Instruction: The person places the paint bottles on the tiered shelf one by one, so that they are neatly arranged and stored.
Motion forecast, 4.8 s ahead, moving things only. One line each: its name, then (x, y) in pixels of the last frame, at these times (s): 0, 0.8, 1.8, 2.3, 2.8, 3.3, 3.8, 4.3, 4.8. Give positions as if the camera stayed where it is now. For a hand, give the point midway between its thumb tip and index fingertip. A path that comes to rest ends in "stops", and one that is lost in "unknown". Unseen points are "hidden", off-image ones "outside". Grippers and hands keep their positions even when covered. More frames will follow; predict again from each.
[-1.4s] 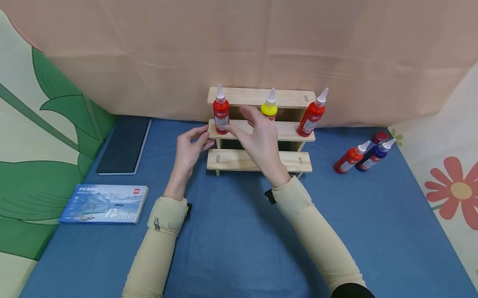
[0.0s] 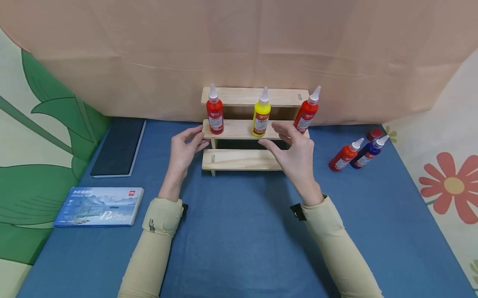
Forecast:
right hand: (264, 132) (311, 128) (350, 134) (360, 140) (353, 144) (348, 145) (344, 146) (344, 146) (341, 143)

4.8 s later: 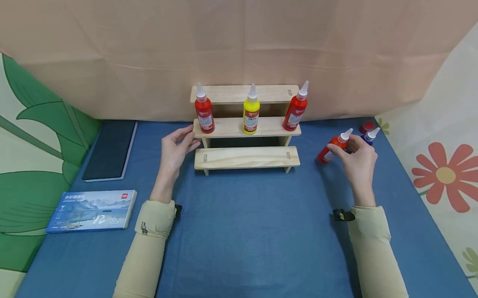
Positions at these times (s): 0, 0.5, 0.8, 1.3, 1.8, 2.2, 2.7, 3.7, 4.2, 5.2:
orange paint bottle: (333, 148) (329, 144) (322, 141) (307, 142) (296, 144) stops
right hand: (333, 137) (328, 134) (321, 131) (305, 132) (293, 135) (291, 136) (291, 136) (318, 132) (335, 133) (368, 137)

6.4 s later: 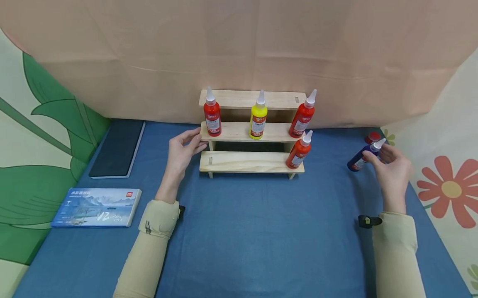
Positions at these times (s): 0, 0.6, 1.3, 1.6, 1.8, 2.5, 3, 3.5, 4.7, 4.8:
dark blue paint bottle: (364, 157) (364, 157) (364, 158) (364, 157) (363, 156) (350, 158) (337, 159) (317, 160) (265, 151) (263, 151)
right hand: (371, 146) (367, 148) (368, 149) (367, 147) (366, 147) (354, 147) (345, 148) (326, 149) (269, 142) (267, 142)

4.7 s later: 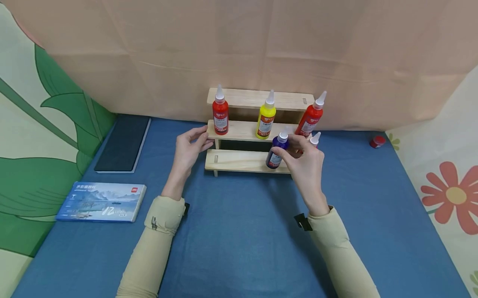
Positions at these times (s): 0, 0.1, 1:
dark blue paint bottle: (277, 151) (276, 150) (265, 151)
right hand: (277, 142) (274, 142) (262, 144)

